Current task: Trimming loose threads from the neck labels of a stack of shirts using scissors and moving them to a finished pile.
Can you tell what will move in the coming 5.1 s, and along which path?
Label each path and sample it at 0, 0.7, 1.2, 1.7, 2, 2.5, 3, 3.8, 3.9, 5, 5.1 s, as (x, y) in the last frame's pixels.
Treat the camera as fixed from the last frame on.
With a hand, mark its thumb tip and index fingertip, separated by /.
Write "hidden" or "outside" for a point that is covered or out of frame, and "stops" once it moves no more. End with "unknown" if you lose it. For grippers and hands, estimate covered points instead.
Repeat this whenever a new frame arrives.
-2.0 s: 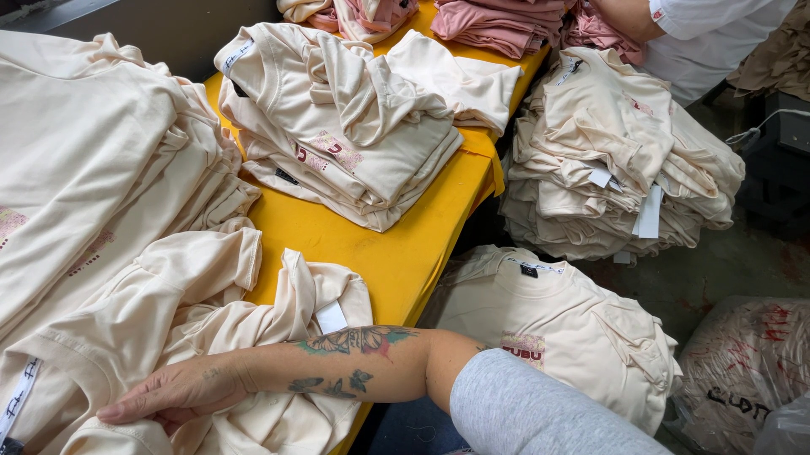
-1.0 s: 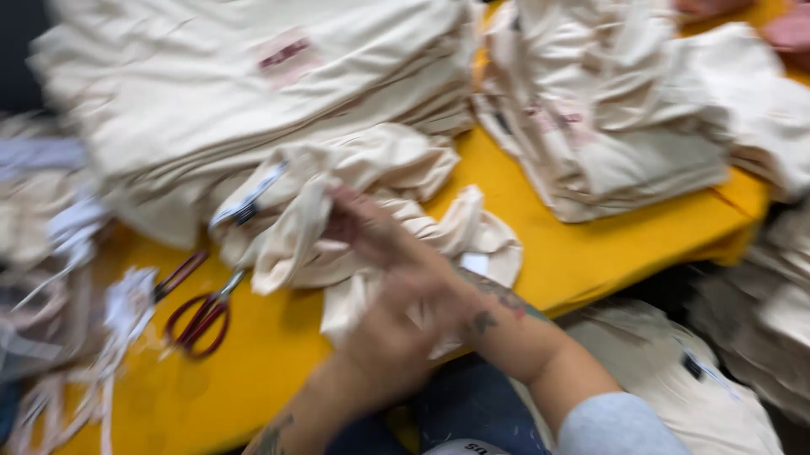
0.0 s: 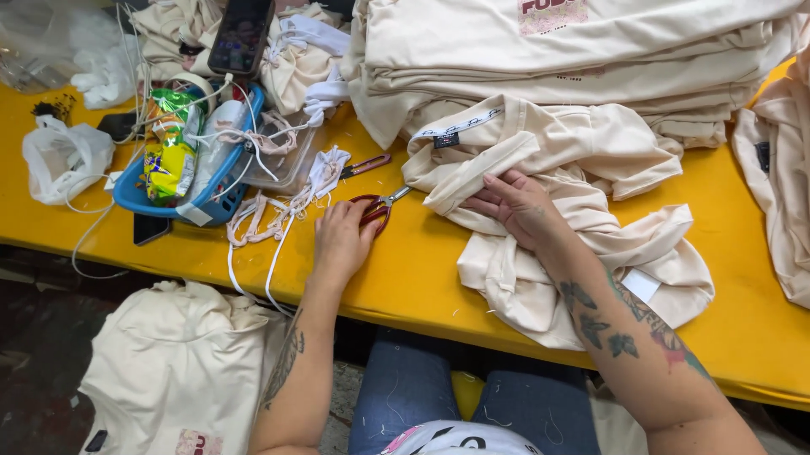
crumpled cream T-shirt: (563, 196) (555, 203) (555, 200) (558, 203) (560, 202) (555, 200) (556, 197) (558, 198) (558, 197) (535, 199) (538, 198)
red-handled scissors: (383, 203) (407, 208) (416, 210) (422, 206) (425, 204) (425, 200) (424, 205) (427, 198) (428, 196) (405, 191) (408, 193)
left hand: (377, 223)/(368, 203) (397, 237)/(400, 213) (394, 241)/(400, 211) (400, 238)/(406, 207) (402, 238)/(409, 208) (399, 233)/(408, 203) (400, 235)/(408, 205) (399, 229)/(410, 199) (399, 228)/(411, 198) (391, 221)/(387, 191) (399, 215)/(394, 190)
right hand: (483, 176)/(478, 167) (476, 183)/(477, 167) (457, 200)/(455, 185) (466, 189)/(459, 179) (464, 197)/(463, 181) (461, 192)/(460, 177) (458, 197)/(458, 182) (463, 193)/(463, 179) (463, 193)/(464, 179) (470, 174)/(451, 180) (476, 172)/(454, 182)

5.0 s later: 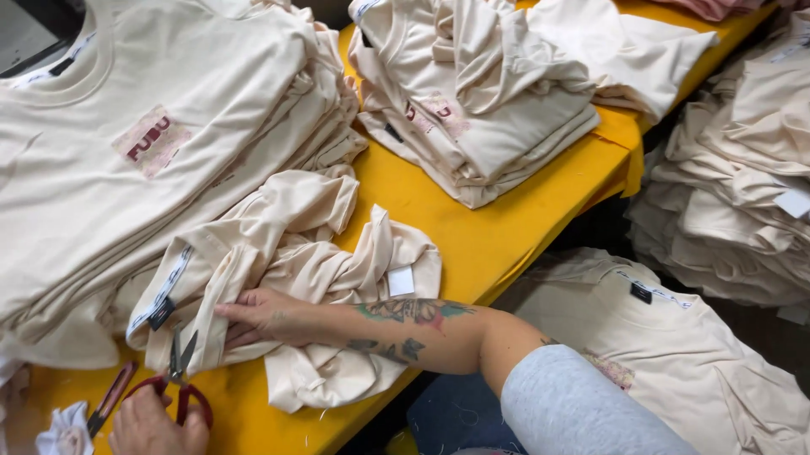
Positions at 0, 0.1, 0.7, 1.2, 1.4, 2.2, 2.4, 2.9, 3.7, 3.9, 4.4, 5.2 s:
crumpled cream T-shirt: (291, 276) (291, 274) (307, 264) (298, 273) (272, 286) (283, 282) (287, 283) (293, 283) stops
red-handled scissors: (175, 377) (176, 379) (189, 381) (204, 373) (199, 387) (181, 415) (195, 408) (203, 386) (201, 380) (201, 379) (197, 383) (193, 378)
left hand: (193, 410)/(159, 392) (193, 399)/(163, 385) (196, 426)/(171, 391) (210, 411)/(189, 386) (202, 411)/(177, 399) (199, 436)/(171, 426) (209, 446)/(177, 420) (204, 431)/(183, 404) (204, 422)/(182, 398) (202, 422)/(183, 394) (190, 429)/(181, 401) (192, 422)/(175, 389)
right hand: (214, 311)/(205, 329) (216, 307)/(208, 329) (224, 336)/(213, 318) (227, 335)/(217, 325) (229, 334)/(218, 328) (226, 354)/(210, 340) (225, 356)/(213, 339) (218, 358)/(211, 339) (214, 358)/(206, 342) (214, 362)/(205, 346) (218, 358)/(210, 345) (216, 345)/(213, 330)

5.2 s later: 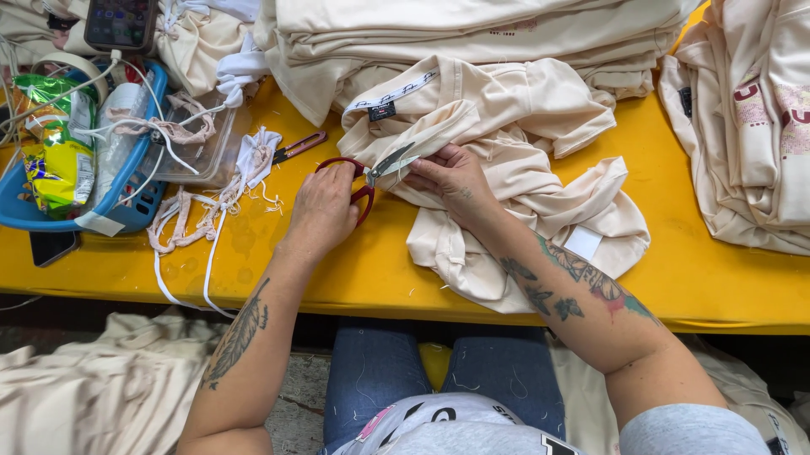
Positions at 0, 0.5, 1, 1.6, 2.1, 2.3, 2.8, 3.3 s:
right hand: (407, 163)/(410, 150) (403, 165)/(406, 149) (421, 143)/(424, 128) (412, 152)/(416, 133) (413, 152)/(418, 132) (413, 149)/(417, 130) stops

